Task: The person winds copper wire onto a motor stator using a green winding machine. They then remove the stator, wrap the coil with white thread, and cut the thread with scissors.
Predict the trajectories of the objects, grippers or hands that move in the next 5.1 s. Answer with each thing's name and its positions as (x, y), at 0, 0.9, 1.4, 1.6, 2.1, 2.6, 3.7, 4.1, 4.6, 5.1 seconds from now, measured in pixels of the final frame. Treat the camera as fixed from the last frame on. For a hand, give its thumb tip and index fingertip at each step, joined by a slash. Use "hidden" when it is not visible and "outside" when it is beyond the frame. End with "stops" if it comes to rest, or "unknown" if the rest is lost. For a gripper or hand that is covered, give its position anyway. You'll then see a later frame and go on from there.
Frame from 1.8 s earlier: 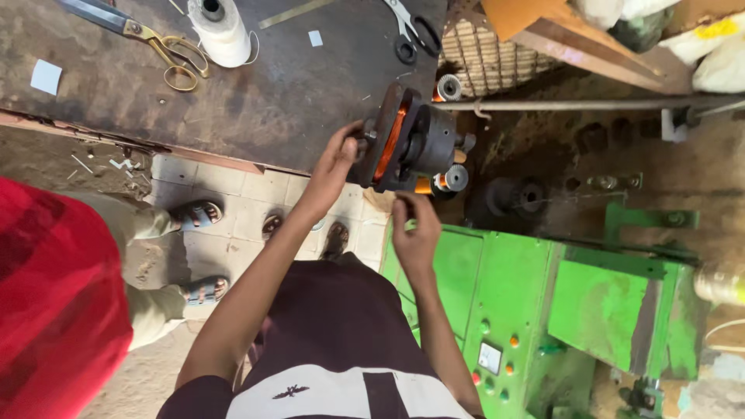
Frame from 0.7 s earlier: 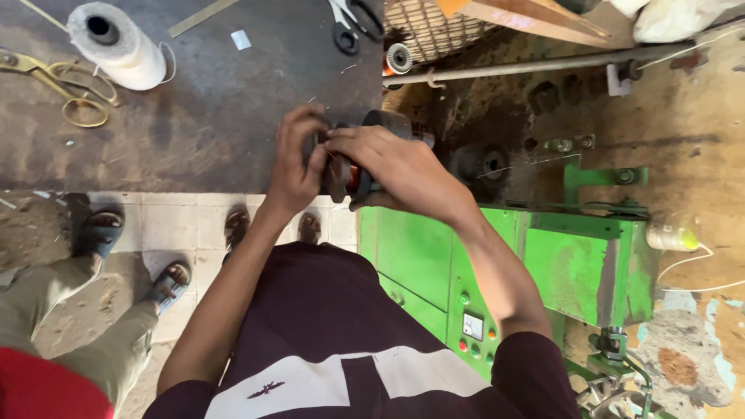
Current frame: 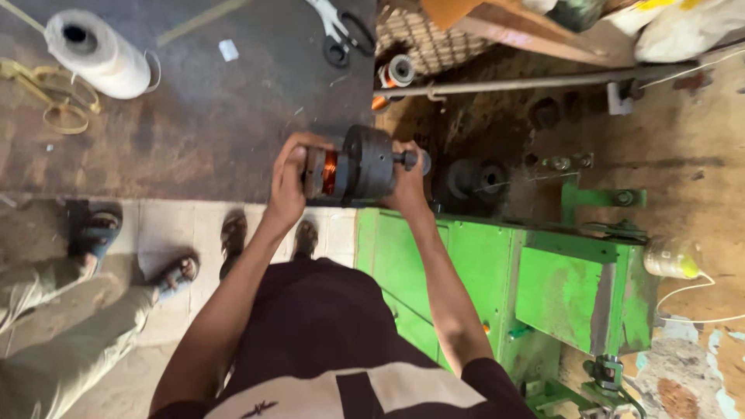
hand winder crank with wooden handle: (409, 161) (406, 158) (410, 156) (412, 158) (411, 161) (408, 165) (408, 177) (406, 176) (401, 166) (401, 166)
left hand: (297, 148)/(323, 152) (291, 145)/(318, 151) (294, 143)/(320, 150) (295, 141)/(322, 150) (295, 155)/(319, 144) (288, 161)/(316, 147) (287, 166)/(311, 164) (286, 172)/(299, 151) (297, 179)/(290, 163) (309, 202)/(299, 177)
right hand: (360, 181)/(373, 135) (359, 179)/(373, 171) (362, 180)/(374, 171) (363, 175)/(375, 167) (354, 178)/(366, 166) (367, 177)/(379, 174) (367, 187)/(382, 187) (362, 197)/(377, 190) (297, 184)/(321, 137) (306, 174)/(313, 153)

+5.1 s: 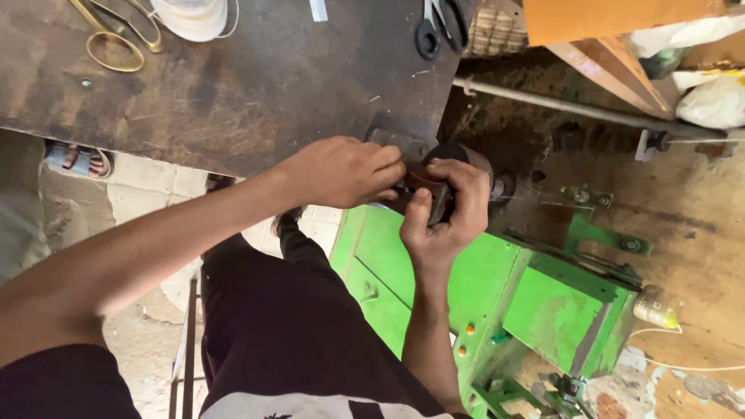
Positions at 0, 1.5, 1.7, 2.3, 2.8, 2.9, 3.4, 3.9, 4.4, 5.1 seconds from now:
brown slotted oblong plate: (427, 190) (406, 186) (409, 190) (418, 183) (405, 194) (402, 194) (415, 191) (425, 190) (421, 193) (395, 170)
copper coil on dark former: hidden hidden (437, 200) hidden hidden hidden hidden hidden hidden (410, 174)
hand winder crank with wooden handle: (498, 186) (498, 186) (498, 186) (498, 186) (498, 186) (498, 186) (498, 186) (498, 186) (498, 186) (467, 171)
left hand: (390, 204)/(384, 174) outside outside (394, 175)/(384, 167) (392, 159)/(378, 170) (385, 163)/(369, 177) (400, 164)/(388, 165) (405, 180)/(391, 168) (396, 161)/(379, 176) (387, 149)/(407, 146)

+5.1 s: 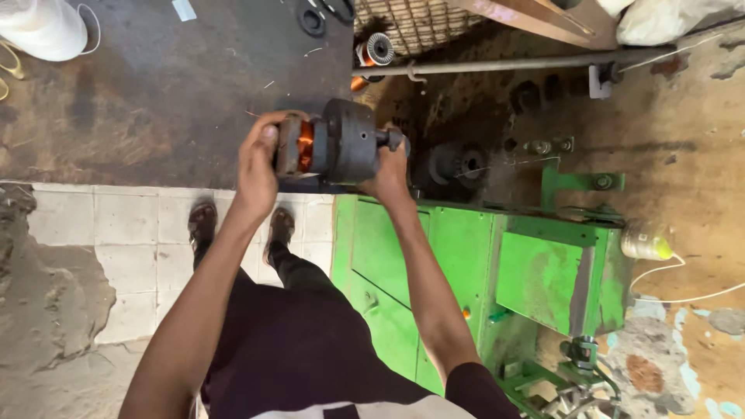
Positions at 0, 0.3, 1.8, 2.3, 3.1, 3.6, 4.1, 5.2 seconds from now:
brown slotted oblong plate: (289, 145) (270, 135) (314, 144) (297, 163) (299, 160) (288, 155) (288, 153) (293, 163)
copper coil on dark former: (306, 147) (286, 134) (332, 146) (339, 162) (343, 158) (328, 155) (305, 153) (331, 167)
hand winder crank with wooden handle: (395, 142) (381, 133) (388, 139) stops
left hand: (267, 124)/(297, 120) (256, 117)/(282, 112) (291, 131)/(319, 125) (247, 162)/(262, 133) (253, 128)/(272, 117) (273, 160)/(273, 144) (267, 153)/(261, 147) (290, 171)/(291, 188)
right hand: (344, 175)/(359, 144) (342, 161)/(359, 146) (284, 139)/(338, 106) (306, 154)/(349, 131) (309, 150)/(351, 127) (296, 149)/(336, 121) (273, 144)/(319, 115) (302, 157)/(344, 135)

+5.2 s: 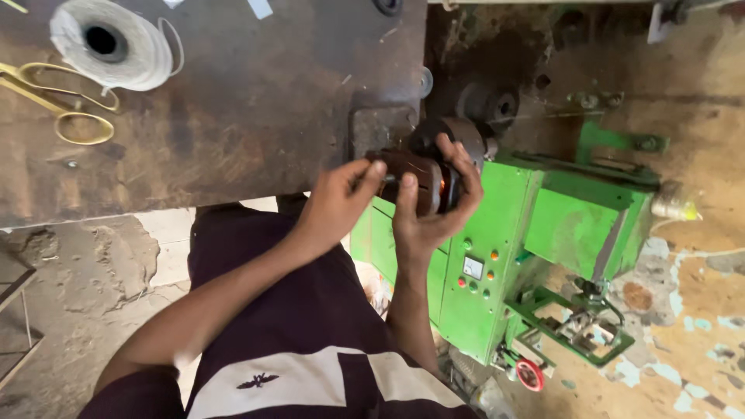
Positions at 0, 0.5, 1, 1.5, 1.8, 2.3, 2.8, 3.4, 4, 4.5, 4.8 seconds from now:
brown slotted oblong plate: (403, 180) (400, 180) (399, 181) (281, 189) (262, 199) (243, 249) (263, 244) (262, 153) (255, 147) stops
copper coil on dark former: (441, 185) (441, 185) (431, 190) (317, 172) (295, 149) (252, 223) (282, 220) (249, 148) (261, 148) (284, 149) (278, 156)
left hand: (382, 173)/(377, 184) (266, 92)/(243, 64) (369, 185)/(410, 157) (270, 216)/(286, 173) (261, 213)/(264, 178) (247, 259)/(251, 220) (259, 253)/(270, 216) (263, 154)/(231, 105) (258, 158)/(224, 113) (259, 157)/(227, 115) (255, 151)/(223, 108)
right hand: (408, 171)/(457, 156) (407, 174)/(454, 158) (401, 176)/(448, 159) (284, 188)/(308, 134) (303, 227)/(288, 147) (392, 262)/(383, 240) (300, 247)/(288, 215) (279, 175)/(275, 161) (263, 184)/(291, 167) (282, 178)/(301, 154) (275, 126)/(286, 86)

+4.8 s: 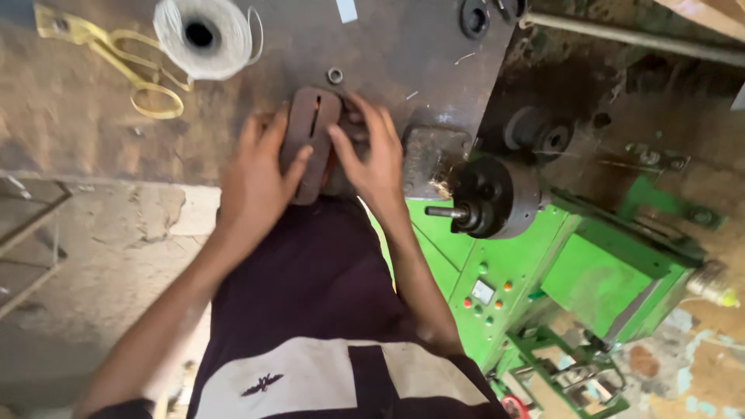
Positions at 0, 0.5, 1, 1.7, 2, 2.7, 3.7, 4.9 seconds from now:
brown slotted oblong plate: (309, 144) (309, 146) (377, 139) (379, 30) stops
copper coil on dark former: (327, 159) (326, 160) (313, 145) (313, 138) (313, 133) (319, 135) stops
left hand: (306, 150)/(286, 103) (284, 117)/(288, 85) (309, 125)/(318, 103) (305, 137)/(309, 111) (309, 140)/(303, 113) (311, 152)/(309, 121) (311, 157)/(308, 124) (310, 161)/(310, 124)
right hand: (330, 129)/(350, 92) (323, 102)/(326, 72) (435, 104)/(429, 87) (349, 124)/(355, 98) (327, 132)/(331, 109) (326, 145)/(330, 124) (328, 153)/(331, 129) (328, 152)/(329, 121)

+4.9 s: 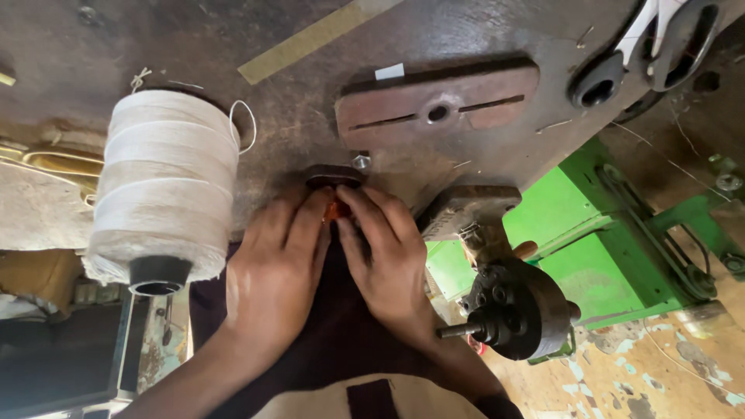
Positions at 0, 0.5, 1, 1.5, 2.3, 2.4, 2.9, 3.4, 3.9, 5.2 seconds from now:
left hand: (320, 230)/(323, 192) (313, 230)/(321, 181) (323, 225)/(323, 190) (323, 223)/(324, 194) (323, 223)/(325, 198) (320, 225)/(322, 199) (315, 230)/(305, 195) (316, 232)/(307, 196) (324, 227)/(321, 195) (313, 237)/(321, 206)

